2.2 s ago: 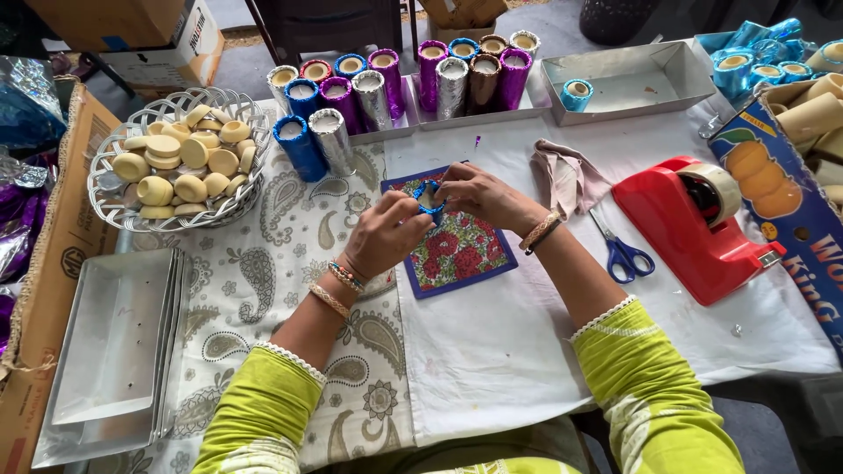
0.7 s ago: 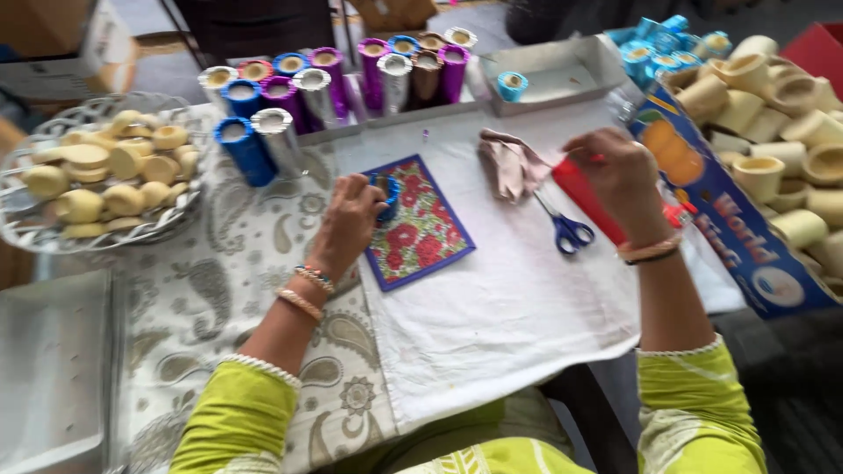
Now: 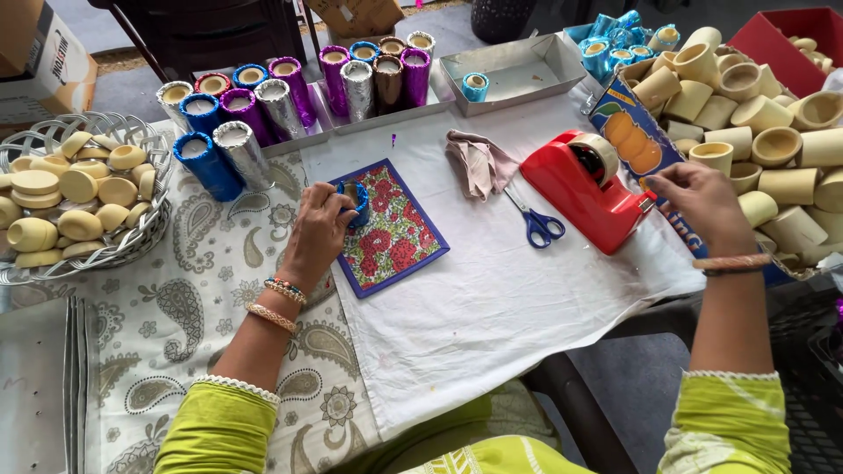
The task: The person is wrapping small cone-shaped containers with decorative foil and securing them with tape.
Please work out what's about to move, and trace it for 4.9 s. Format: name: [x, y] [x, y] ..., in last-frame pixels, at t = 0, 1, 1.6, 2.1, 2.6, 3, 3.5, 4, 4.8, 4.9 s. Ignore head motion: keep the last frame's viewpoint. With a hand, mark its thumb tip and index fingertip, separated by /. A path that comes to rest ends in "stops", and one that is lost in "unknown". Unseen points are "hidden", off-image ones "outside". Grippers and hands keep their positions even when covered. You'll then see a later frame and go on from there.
piece of clear tape: hidden hidden [659, 215] [654, 210] [661, 211] [612, 240] [375, 189] [360, 188] [359, 194] [358, 196]
right hand: [646, 185]/[655, 186] [650, 183]/[647, 187] [662, 211]/[682, 205] [662, 210]/[662, 210] [668, 222]/[666, 223] [607, 241]/[615, 246] [383, 192]/[383, 187] [365, 189]/[367, 187] [364, 200]/[367, 189] [363, 201]/[365, 190]

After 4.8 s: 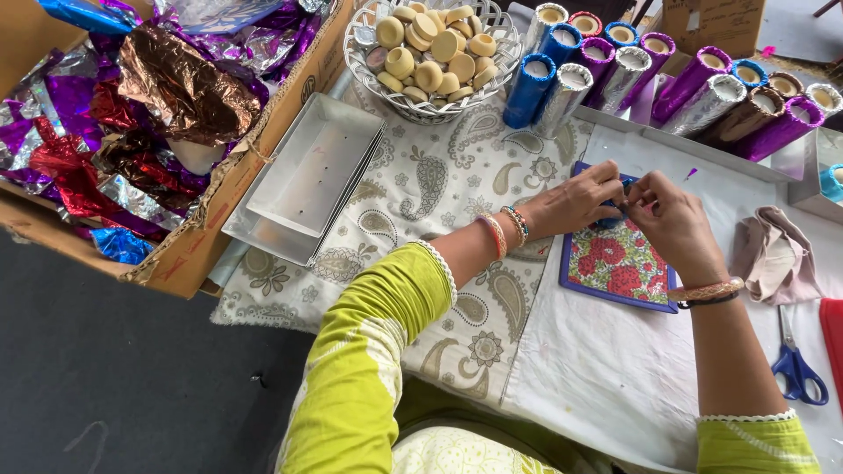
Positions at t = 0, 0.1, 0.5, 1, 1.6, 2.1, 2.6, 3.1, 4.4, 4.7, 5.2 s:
piece of clear tape: [627, 198] [626, 198] [626, 194] [625, 197] [634, 198] [632, 197] [646, 182] [635, 188] [625, 189] [633, 179] [642, 181]
left hand: [619, 216]/[618, 199] [619, 217]/[618, 200] [621, 213]/[618, 197] [622, 211]/[628, 190] [626, 211]/[627, 195] [615, 182]/[625, 174] [618, 186]/[633, 177] [618, 194]/[630, 187] [624, 186]/[618, 185] [617, 179]/[616, 176] [635, 184]/[641, 178]
right hand: [626, 205]/[638, 198] [625, 206]/[635, 198] [628, 204]/[636, 194] [631, 205]/[630, 196] [634, 217]/[631, 200] [632, 220]/[631, 207] [654, 191]/[659, 176] [654, 201]/[641, 184] [628, 195]/[642, 193] [645, 194]/[644, 184] [635, 213]/[630, 199]

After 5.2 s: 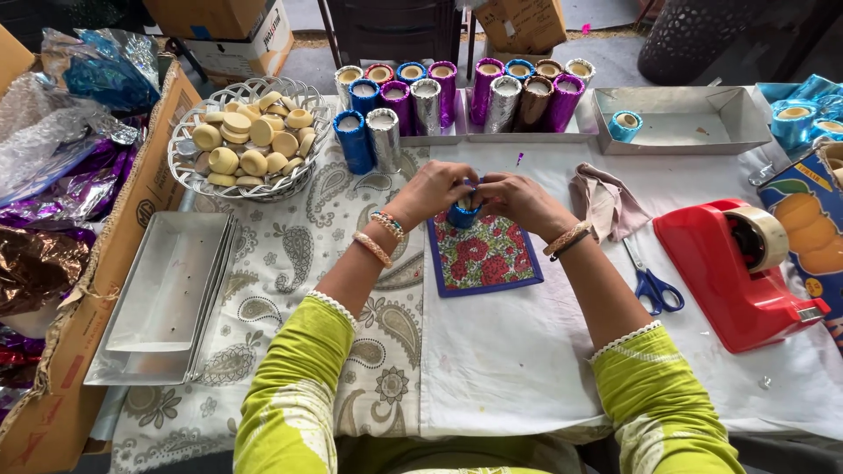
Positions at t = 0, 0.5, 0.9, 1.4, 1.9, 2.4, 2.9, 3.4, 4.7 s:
left hand: [471, 190]/[473, 183] [466, 227]/[457, 208] [468, 222]/[457, 208] [470, 186]/[471, 182] [474, 192]/[470, 188] [471, 177]/[471, 175] [477, 218]/[474, 205] [474, 212]/[477, 200] [479, 213]/[478, 207]
right hand: [480, 213]/[471, 203] [480, 214]/[471, 203] [481, 197]/[470, 186] [478, 202]/[474, 193] [488, 213]/[478, 201] [487, 215]/[475, 204] [487, 212]/[480, 200] [487, 211]/[477, 199] [528, 183]/[530, 164]

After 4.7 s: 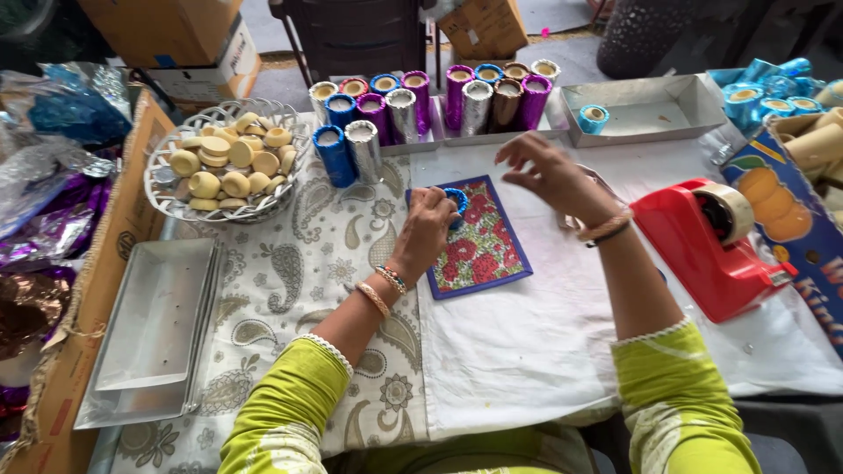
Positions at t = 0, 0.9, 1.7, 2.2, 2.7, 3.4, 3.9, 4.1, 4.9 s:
piece of clear tape: hidden hidden [772, 274] [776, 284] [751, 303] [465, 195] stops
right hand: [501, 182]/[500, 163] [754, 260]/[767, 258] [786, 271]/[788, 270] [787, 283]/[794, 285] [766, 295]/[765, 294] [468, 196]/[468, 199] [458, 203]/[460, 200] [455, 204]/[460, 201] [465, 213]/[458, 205]

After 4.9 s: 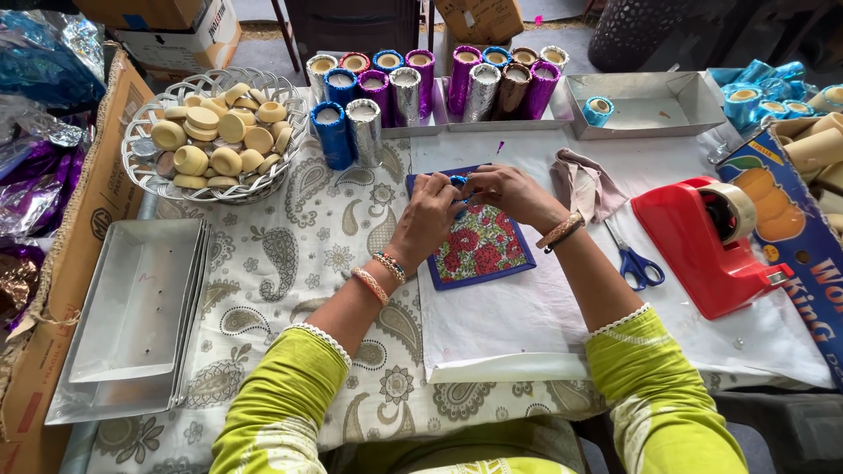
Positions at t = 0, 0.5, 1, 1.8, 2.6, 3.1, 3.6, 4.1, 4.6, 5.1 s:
blue foil-wrapped container: [457, 194] [460, 194] [465, 200] [472, 206] [467, 217] stops
piece of clear tape: [465, 186] [477, 170] [467, 179] [482, 178] [472, 191] [484, 203] [467, 184] stops
left hand: [461, 206]/[457, 197] [463, 208]/[457, 188] [473, 214]/[465, 184] [473, 222]/[472, 181] [467, 197]/[466, 194] [467, 199]/[461, 195] [467, 192]/[459, 186] [463, 190]/[461, 188] [459, 192]/[455, 189] [463, 189]/[462, 184]
right hand: [469, 202]/[462, 193] [479, 174]/[473, 168] [470, 182]/[464, 174] [491, 167]/[483, 179] [475, 195]/[478, 190] [490, 220]/[490, 210] [472, 190]/[472, 187] [469, 196]/[473, 188] [467, 193]/[475, 186] [474, 193]/[481, 181]

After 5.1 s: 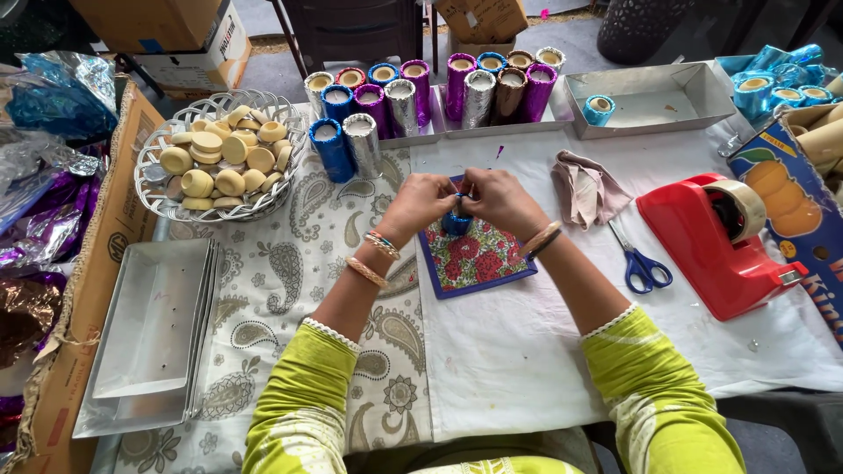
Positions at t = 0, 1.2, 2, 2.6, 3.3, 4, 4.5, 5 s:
pale pink cloth: [590, 187] [590, 187] [557, 168] [466, 199] [538, 216] [552, 198] stops
round wooden cap: hidden hidden [415, 144] [445, 162] [450, 186] [458, 209] stops
left hand: [453, 196]/[452, 191] [210, 170]/[196, 146] [426, 140]/[409, 149] [441, 145]/[447, 155] [464, 193]/[449, 175] [458, 201]/[457, 193] [454, 196]/[455, 194] [447, 177]/[440, 178]
right hand: [463, 199]/[470, 187] [489, 193]/[504, 188] [547, 128]/[553, 113] [458, 177]/[456, 158] [501, 175]/[507, 167] [469, 199]/[469, 191] [464, 201]/[467, 192] [473, 185]/[472, 186]

